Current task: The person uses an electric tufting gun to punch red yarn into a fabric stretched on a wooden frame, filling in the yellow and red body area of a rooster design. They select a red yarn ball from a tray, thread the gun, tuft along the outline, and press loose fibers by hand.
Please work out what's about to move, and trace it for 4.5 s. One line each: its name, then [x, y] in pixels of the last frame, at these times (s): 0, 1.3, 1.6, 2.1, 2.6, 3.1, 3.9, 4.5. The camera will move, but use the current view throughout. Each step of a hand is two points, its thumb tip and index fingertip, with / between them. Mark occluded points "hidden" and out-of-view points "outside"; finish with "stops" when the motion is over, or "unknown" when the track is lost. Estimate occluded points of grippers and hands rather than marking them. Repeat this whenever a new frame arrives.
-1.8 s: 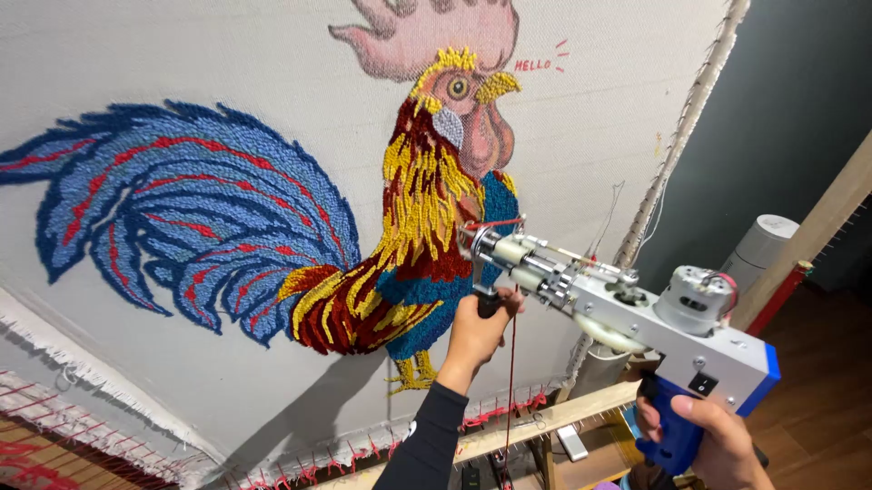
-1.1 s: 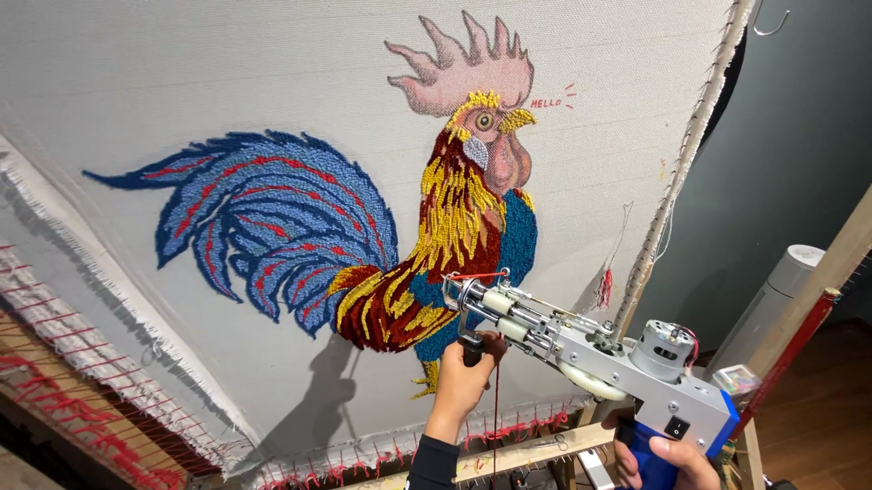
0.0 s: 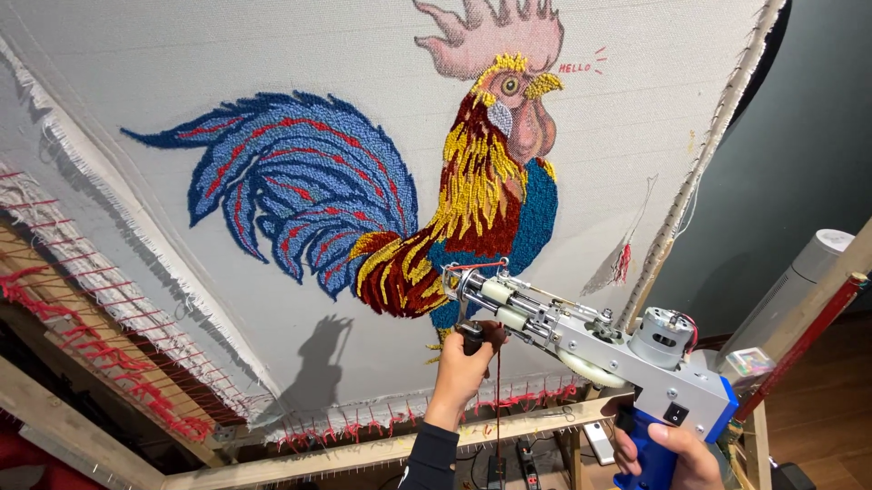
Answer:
electric tufting gun with blue handle: [616, 359] [660, 371] [665, 374] [666, 375] [667, 402] [645, 416] [507, 400] [525, 366]
left hand: [493, 338]/[500, 329] [529, 344]/[536, 332] [538, 343]/[541, 335] [534, 343]/[542, 336] [530, 369]/[538, 362] [505, 386]/[514, 375] [481, 334]/[508, 333] [472, 315]/[469, 302]
right hand: [657, 429]/[621, 399] [711, 446]/[672, 405] [718, 451]/[675, 406] [724, 460]/[671, 409] outside/[670, 456] outside/[650, 479] [506, 319]/[502, 308] [633, 349]/[622, 345]

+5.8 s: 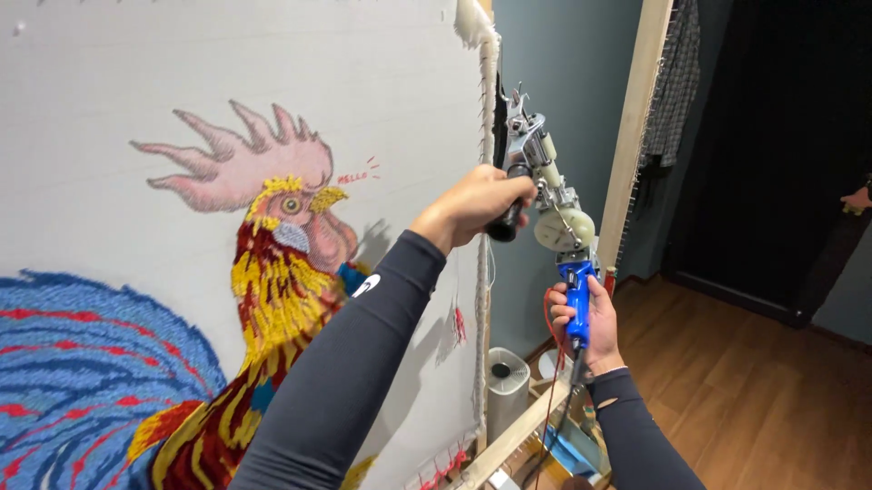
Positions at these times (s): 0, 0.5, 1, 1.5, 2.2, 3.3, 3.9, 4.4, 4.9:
electric tufting gun with blue handle: [556, 218] [563, 193] [558, 189] [544, 208] [596, 289] hidden hidden hidden hidden
left hand: [536, 192]/[526, 206] [575, 131]/[563, 152] [576, 128]/[562, 149] [563, 152]/[549, 172] [606, 361]/[606, 377] outside outside outside outside/[652, 485]
right hand: [593, 277]/[564, 288] [584, 233]/[574, 253] [572, 230]/[566, 247] [554, 246]/[547, 268] [622, 373]/[620, 393] outside outside outside outside

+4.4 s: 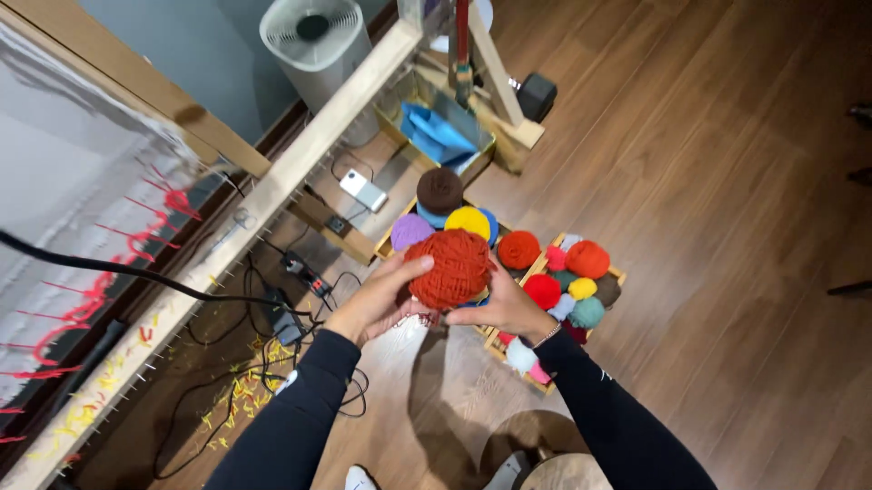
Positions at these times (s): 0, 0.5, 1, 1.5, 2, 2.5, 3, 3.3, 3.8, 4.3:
rust-red yarn ball: [448, 268] [529, 214] [519, 227] [512, 226] [491, 203] [482, 263] [479, 191] [477, 250] [488, 231] [525, 242]
left hand: [426, 260]/[443, 246] [478, 187]/[494, 166] [485, 168]/[506, 174] [504, 227]/[501, 222] [459, 165]/[486, 177] [477, 224]/[481, 231] [472, 179]/[476, 191] [471, 220]/[477, 226] [491, 223]/[492, 225] [516, 227]/[513, 235]
right hand: [451, 316]/[459, 232] [528, 296]/[531, 323] [544, 244]/[526, 243] [548, 209]/[536, 227] [516, 289]/[518, 307] [537, 221]/[545, 236] [509, 251]/[509, 256] [535, 207]/[535, 210] [514, 202]/[512, 202] [512, 269]/[530, 221]

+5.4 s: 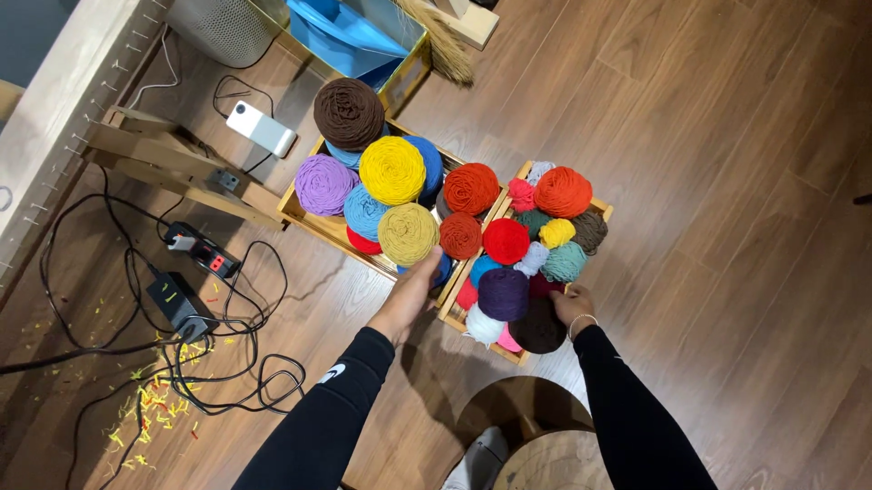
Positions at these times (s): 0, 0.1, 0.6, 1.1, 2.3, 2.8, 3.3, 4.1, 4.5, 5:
left hand: [432, 246]/[437, 253] [437, 246]/[443, 254] [449, 280]/[451, 267] [104, 457]/[127, 349] unknown
right hand: [555, 285]/[565, 287] [542, 286]/[553, 290] [521, 271]/[528, 257] [198, 450]/[152, 374] unknown

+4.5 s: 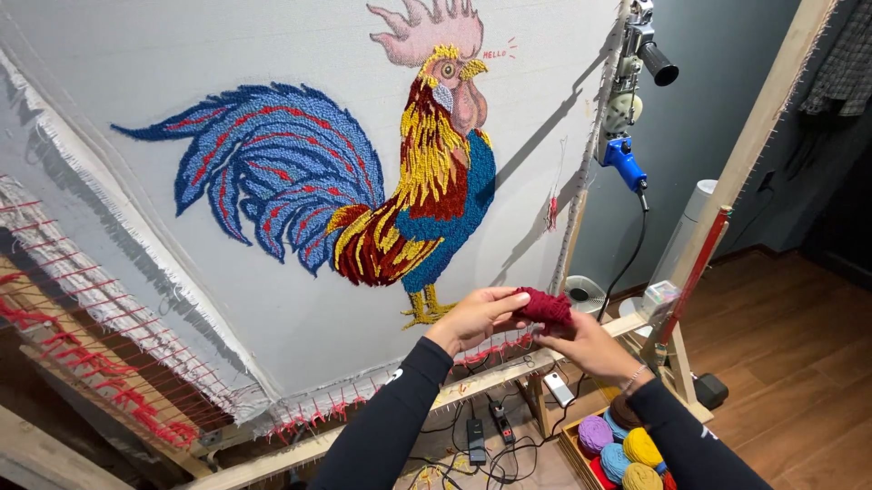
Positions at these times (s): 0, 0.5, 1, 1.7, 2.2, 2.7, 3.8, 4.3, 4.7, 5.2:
electric tufting gun with blue handle: [624, 109] [624, 109] [624, 109] [624, 109] [624, 109] [624, 109] [624, 109] [760, 84] [767, 70] [803, 50]
small burgundy yarn skein: [544, 308] [401, 280] [519, 286] [402, 279] [380, 268] [435, 271] [496, 372] hidden hidden hidden
left hand: [520, 298]/[532, 297] [388, 277]/[397, 275] [495, 284]/[507, 275] [386, 278]/[395, 273] [356, 264]/[366, 257] [420, 272]/[429, 265] [510, 345]/[512, 343] [587, 142]/[580, 161] [674, 63]/[662, 89] [687, 90]/[675, 102]
right hand: [550, 334]/[540, 310] [732, 324]/[726, 338] [522, 332]/[513, 313] [574, 295]/[568, 310] [638, 327]/[653, 315] [551, 299]/[566, 325] [636, 293]/[641, 304] [641, 181]/[637, 205] [627, 181]/[619, 199] [641, 183]/[631, 199]

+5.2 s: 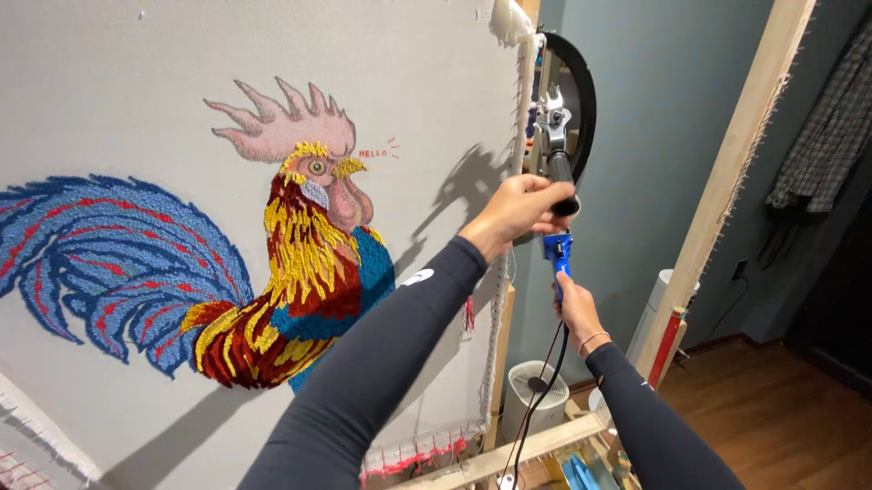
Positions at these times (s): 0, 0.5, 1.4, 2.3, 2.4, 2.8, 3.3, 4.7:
electric tufting gun with blue handle: [557, 191] [540, 240] outside outside outside outside outside outside
wire yarn threader with red tassel: [469, 313] [469, 313] [469, 313] [469, 313] [469, 313] [469, 313] [469, 313] [361, 389]
left hand: [568, 189]/[563, 199] [458, 281]/[454, 293] [373, 448]/[367, 430] [393, 475]/[392, 474] [396, 481]/[395, 480] outside [394, 476]/[392, 462] [385, 452]/[387, 444]
right hand: [560, 275]/[551, 293] [586, 311]/[613, 298] [413, 413]/[409, 417] [385, 433]/[386, 424] [386, 442]/[387, 431] [405, 425]/[404, 433] [396, 429]/[392, 435] [362, 386]/[355, 388]

